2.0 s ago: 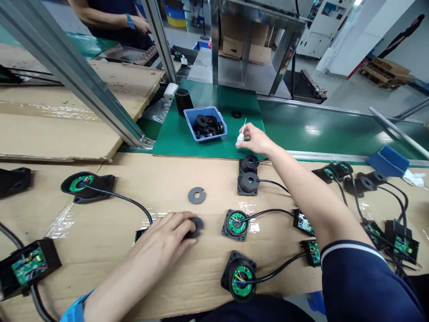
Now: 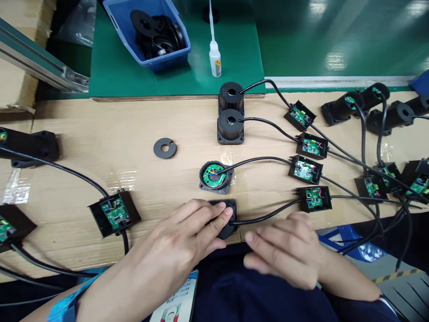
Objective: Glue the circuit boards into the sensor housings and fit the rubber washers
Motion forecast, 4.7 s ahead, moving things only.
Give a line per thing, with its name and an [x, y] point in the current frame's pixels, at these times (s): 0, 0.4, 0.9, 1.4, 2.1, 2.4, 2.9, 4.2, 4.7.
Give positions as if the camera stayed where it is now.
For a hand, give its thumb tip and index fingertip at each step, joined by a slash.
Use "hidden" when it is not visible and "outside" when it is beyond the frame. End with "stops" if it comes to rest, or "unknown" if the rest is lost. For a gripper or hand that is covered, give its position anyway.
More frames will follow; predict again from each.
black sensor housing with cable: [215, 177] [215, 177] [215, 177] [215, 177] [215, 177] [215, 177] [216, 184] stops
black sensor housing with cable: [225, 218] [226, 219] [223, 220] [223, 221] [221, 221] [221, 221] stops
left hand: [219, 244]/[236, 216] [214, 248]/[237, 218] [211, 222]/[224, 201] [211, 225]/[230, 216] [212, 225]/[233, 215] [212, 225]/[233, 213] [212, 223]/[232, 214] stops

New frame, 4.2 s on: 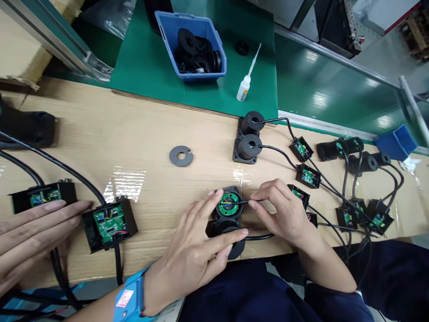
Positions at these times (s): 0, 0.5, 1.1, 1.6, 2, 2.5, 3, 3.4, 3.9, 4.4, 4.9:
black slotted rubber washer: [181, 156] [181, 156] [181, 156] [216, 197] [232, 201] [230, 203] [227, 204] [228, 200] [223, 202] [226, 202] [228, 204]
black sensor housing with cable: [229, 204] [230, 203] [229, 201] [235, 200] [237, 199] [233, 198] [230, 203] [231, 201] [228, 204] stops
left hand: [222, 238]/[246, 230] [222, 237]/[247, 232] [196, 161]/[184, 141] [227, 206]/[230, 175] [240, 215]/[245, 186] [240, 214]/[241, 190] [239, 195]/[245, 189] [240, 193]/[248, 193] [226, 260]/[241, 253] [238, 247]/[244, 249] [235, 263]/[237, 254]
right hand: [254, 202]/[252, 202] [254, 196]/[254, 199] [253, 198]/[255, 200] [255, 196]/[254, 200] [255, 197]/[254, 201] [254, 221]/[254, 204] [243, 224]/[239, 208] [244, 221]/[242, 212] [245, 222]/[242, 213] [249, 228]/[241, 211] [245, 233]/[239, 212]

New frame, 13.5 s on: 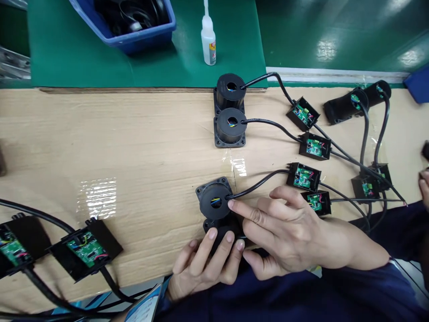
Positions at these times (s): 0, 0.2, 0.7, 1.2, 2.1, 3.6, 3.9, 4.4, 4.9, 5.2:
black slotted rubber washer: [216, 202] [218, 203] [222, 206] [218, 206] [216, 202] [218, 201] [223, 200] [221, 197] [218, 201] [223, 198]
black sensor housing with cable: [214, 199] [216, 199] [218, 201] [217, 201] [215, 199] [215, 196] [218, 194] [223, 191] [222, 195] [224, 195]
right hand: [246, 250]/[244, 225] [247, 248]/[244, 225] [256, 239]/[249, 232] [258, 234]/[245, 230] [255, 231]/[253, 235] [256, 247]/[248, 234] [256, 254]/[243, 230] [271, 189]/[253, 178] [274, 187]/[252, 178] [269, 185]/[252, 180]

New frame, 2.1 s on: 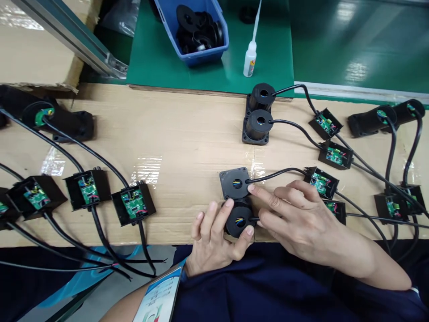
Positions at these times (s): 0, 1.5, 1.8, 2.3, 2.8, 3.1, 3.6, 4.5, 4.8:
black slotted rubber washer: [237, 183] [240, 180] [245, 179] [244, 176] [240, 182] [246, 177] [246, 178] [242, 182] [237, 183]
black sensor housing with cable: [235, 183] [236, 180] [239, 179] [245, 173] [244, 177] [246, 177] [250, 177] [246, 183] [243, 183]
left hand: [246, 226]/[251, 225] [231, 203]/[238, 203] [238, 209]/[240, 200] [237, 197]/[244, 187] [238, 194]/[236, 187] [241, 218]/[234, 202] [240, 230]/[239, 225] [234, 206]/[231, 194] [237, 195]/[236, 186]
right hand: [267, 217]/[266, 220] [267, 231]/[261, 218] [267, 235]/[257, 212] [288, 177]/[272, 166] [291, 174]/[272, 167] [287, 175]/[272, 169] [287, 175]/[272, 169] [283, 184]/[276, 184] [284, 184]/[277, 188]

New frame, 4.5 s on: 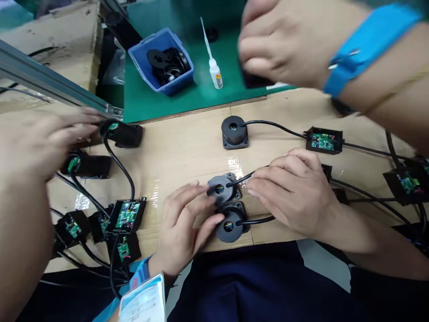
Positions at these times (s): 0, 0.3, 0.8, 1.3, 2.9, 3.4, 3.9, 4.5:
black sensor housing with cable: [223, 189] [223, 189] [221, 190] [230, 189] [219, 196] hidden hidden [222, 189]
left hand: [218, 212]/[212, 202] [224, 201]/[221, 192] [230, 249]/[216, 230] [232, 231]/[227, 215] [238, 256]/[249, 227] [230, 227]/[242, 206] [224, 207]/[236, 191] [233, 228]/[221, 197]

